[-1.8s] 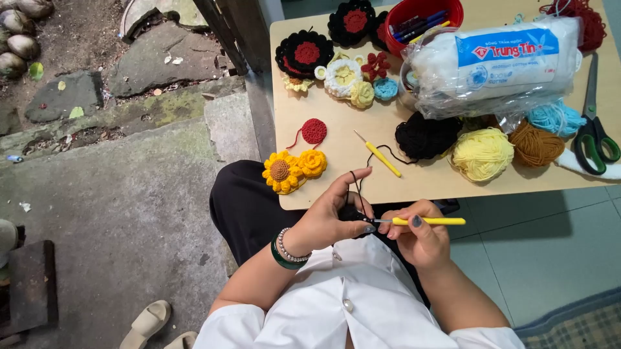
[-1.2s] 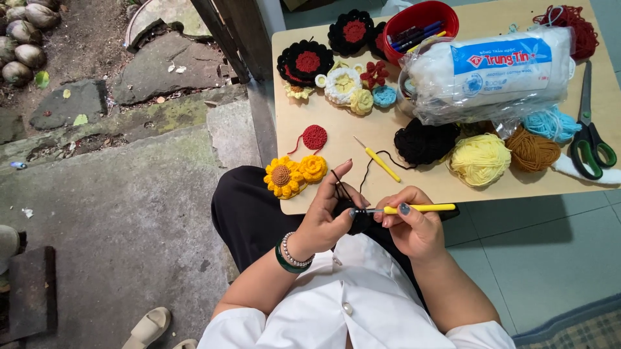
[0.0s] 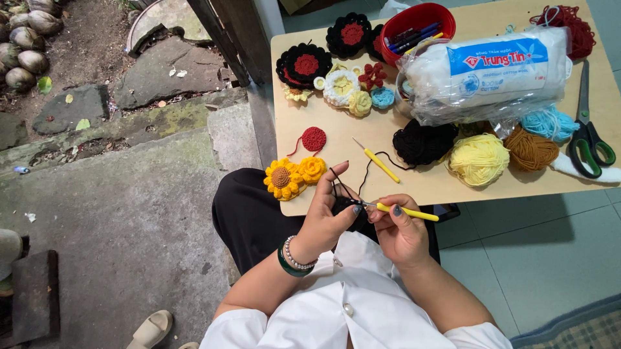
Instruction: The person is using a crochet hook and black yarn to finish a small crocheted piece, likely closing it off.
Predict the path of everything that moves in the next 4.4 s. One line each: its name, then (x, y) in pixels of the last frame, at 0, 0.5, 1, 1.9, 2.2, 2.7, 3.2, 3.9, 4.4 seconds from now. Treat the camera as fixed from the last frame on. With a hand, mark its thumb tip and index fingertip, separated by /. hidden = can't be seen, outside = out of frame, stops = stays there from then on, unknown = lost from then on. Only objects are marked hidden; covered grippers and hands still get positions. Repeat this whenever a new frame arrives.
yellow-handled crochet hook: (402, 210) (410, 214) (414, 214) (423, 227) (424, 231) (424, 228) (420, 227) (407, 212) (410, 217)
small black crocheted piece: (353, 212) (354, 221) (354, 222) (354, 227) (354, 218) (352, 214) (351, 214) (353, 215) (356, 218)
left hand: (355, 208)/(343, 163) (359, 212)/(349, 167) (358, 212)/(351, 170) (361, 231)/(364, 181) (362, 220)/(358, 172) (362, 218)/(351, 169) (362, 219)/(353, 170) (363, 216)/(344, 180) (360, 216)/(337, 167)
right hand: (395, 208)/(386, 202) (398, 216)/(390, 211) (400, 214)/(393, 211) (406, 230)/(399, 228) (404, 229)/(397, 226) (408, 224)/(399, 222) (400, 224)/(393, 222) (407, 209)/(393, 213) (410, 213)/(397, 215)

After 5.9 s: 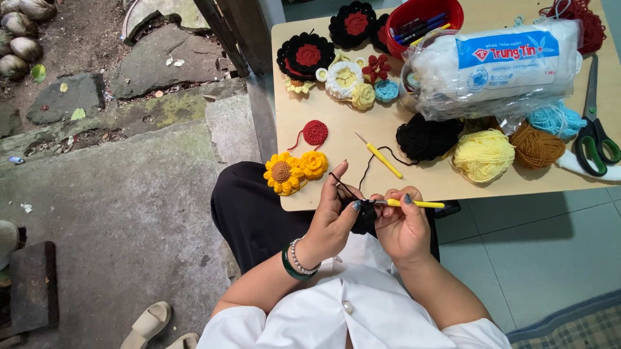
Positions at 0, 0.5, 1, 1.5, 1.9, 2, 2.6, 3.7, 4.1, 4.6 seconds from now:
yellow-handled crochet hook: (406, 203) (414, 206) (420, 216) (418, 214) (405, 211) (401, 209) (423, 193) (392, 226) (406, 222) (406, 223)
small black crocheted piece: (362, 215) (363, 215) (362, 216) (360, 211) (361, 211) (361, 211) (364, 211) (357, 205) (368, 210) (371, 198)
left hand: (355, 204)/(343, 163) (358, 207)/(339, 160) (354, 206)/(341, 162) (360, 209)/(357, 168) (364, 212)/(379, 187) (367, 213)/(382, 188) (360, 206)/(357, 168) (323, 180)/(308, 149) (321, 190)/(309, 160) (375, 336)/(405, 323)
right hand: (404, 199)/(397, 198) (408, 199)/(399, 199) (403, 207)/(394, 206) (398, 204)/(395, 210) (388, 203)/(388, 208) (388, 202)/(391, 211) (408, 183)/(401, 197) (371, 215)/(373, 220) (384, 210)/(381, 218) (386, 207)/(389, 213)

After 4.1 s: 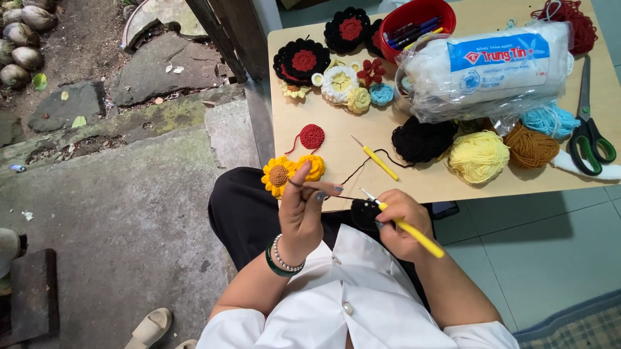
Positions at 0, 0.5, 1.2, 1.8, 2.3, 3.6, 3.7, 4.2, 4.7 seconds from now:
yellow-handled crochet hook: (403, 224) (403, 225) (412, 209) (405, 199) (407, 218) (392, 227) (397, 226) (405, 214) (413, 212)
small black crocheted piece: (365, 212) (368, 200) (374, 197) (368, 180) (353, 196) (357, 211) (357, 212) (356, 216) (360, 223)
left hand: (318, 193)/(305, 164) (372, 338)/(401, 325) (381, 212)/(372, 182) (346, 193)/(349, 160) (356, 203)/(364, 177) (367, 211)/(357, 177) (366, 215)/(354, 179) (365, 222)/(362, 180) (367, 236)/(372, 199)
right hand: (380, 213)/(378, 220) (383, 209)/(385, 215) (407, 206)/(393, 201) (395, 192)/(389, 183) (394, 211)/(381, 208) (385, 219)/(380, 211) (389, 217)/(382, 210) (405, 210)/(399, 208) (411, 211)/(407, 212)

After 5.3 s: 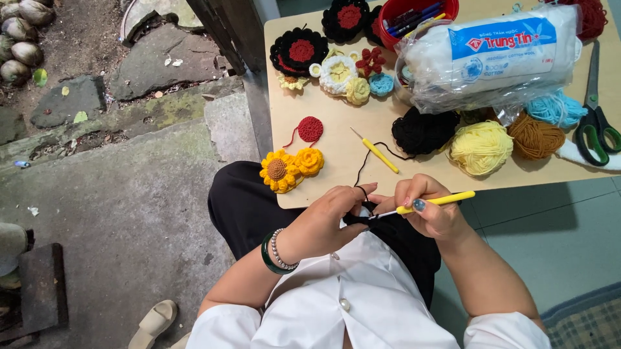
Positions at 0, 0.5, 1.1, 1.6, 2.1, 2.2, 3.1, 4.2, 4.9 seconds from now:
yellow-handled crochet hook: (423, 205) (423, 209) (409, 239) (419, 220) (421, 221) (420, 222) (392, 245) (388, 245) (398, 256)
left hand: (364, 228)/(373, 195) (362, 221)/(374, 189) (365, 220)/(371, 180) (351, 220)/(368, 188) (354, 226)/(372, 201) (355, 226)/(373, 201) (358, 213)/(369, 179) (356, 218)/(368, 188) (349, 219)/(371, 194)
right hand: (413, 204)/(409, 208) (406, 205)/(402, 209) (397, 230)/(395, 226) (413, 216)/(410, 217) (406, 221)/(403, 221) (406, 221)/(402, 223) (379, 234)/(378, 226) (377, 238)/(373, 234) (383, 250)/(380, 245)

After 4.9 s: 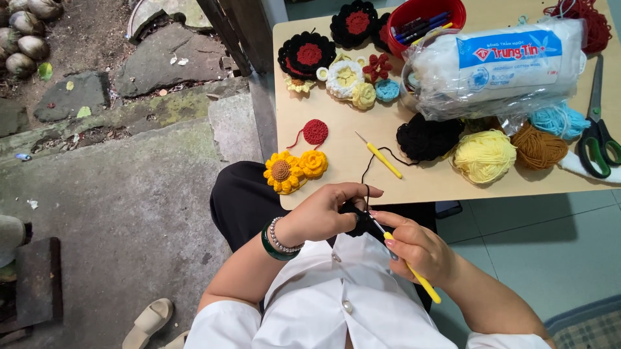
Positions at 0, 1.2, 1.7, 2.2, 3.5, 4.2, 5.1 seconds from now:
yellow-handled crochet hook: (404, 258) (410, 217) (403, 212) (417, 229) (425, 243) (430, 233) (402, 208)
small black crocheted piece: (357, 221) (360, 211) (360, 210) (361, 222) (354, 232) (356, 232) (360, 207)
left hand: (355, 219)/(377, 195) (371, 215)/(383, 185) (374, 208)/(374, 177) (370, 209)/(373, 188) (363, 225)/(375, 203) (362, 228)/(382, 211) (370, 208)/(368, 180)
right hand: (388, 251)/(386, 246) (408, 209)/(405, 208) (402, 206)/(394, 202) (411, 225)/(404, 220) (406, 241)/(399, 238) (416, 236)/(407, 233) (404, 198)/(397, 198)

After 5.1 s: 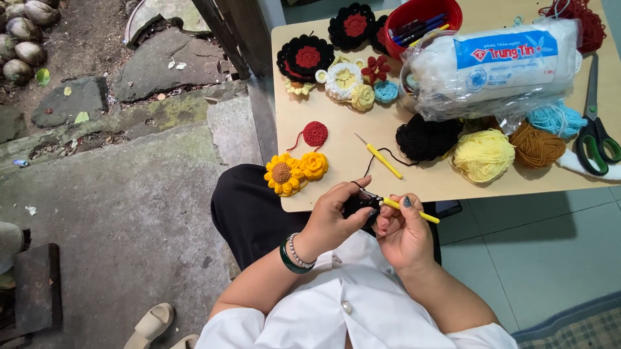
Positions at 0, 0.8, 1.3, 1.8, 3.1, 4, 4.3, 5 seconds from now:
yellow-handled crochet hook: (403, 208) (409, 213) (421, 224) (427, 228) (405, 212) (401, 212) (401, 211) (403, 218)
small black crocheted piece: (361, 208) (361, 208) (362, 220) (357, 223) (360, 215) stops
left hand: (371, 209)/(369, 181) (368, 208)/(360, 171) (373, 225)/(371, 186) (368, 230)/(373, 193) (372, 217)/(362, 172) (366, 211)/(361, 178) (366, 211)/(357, 172) (368, 212)/(358, 172)
right hand: (404, 198)/(397, 199) (403, 210)/(397, 205) (408, 224)/(402, 220) (415, 228)/(410, 225) (405, 204)/(396, 205) (409, 204)/(394, 205) (406, 201)/(394, 203) (400, 218)/(395, 211)

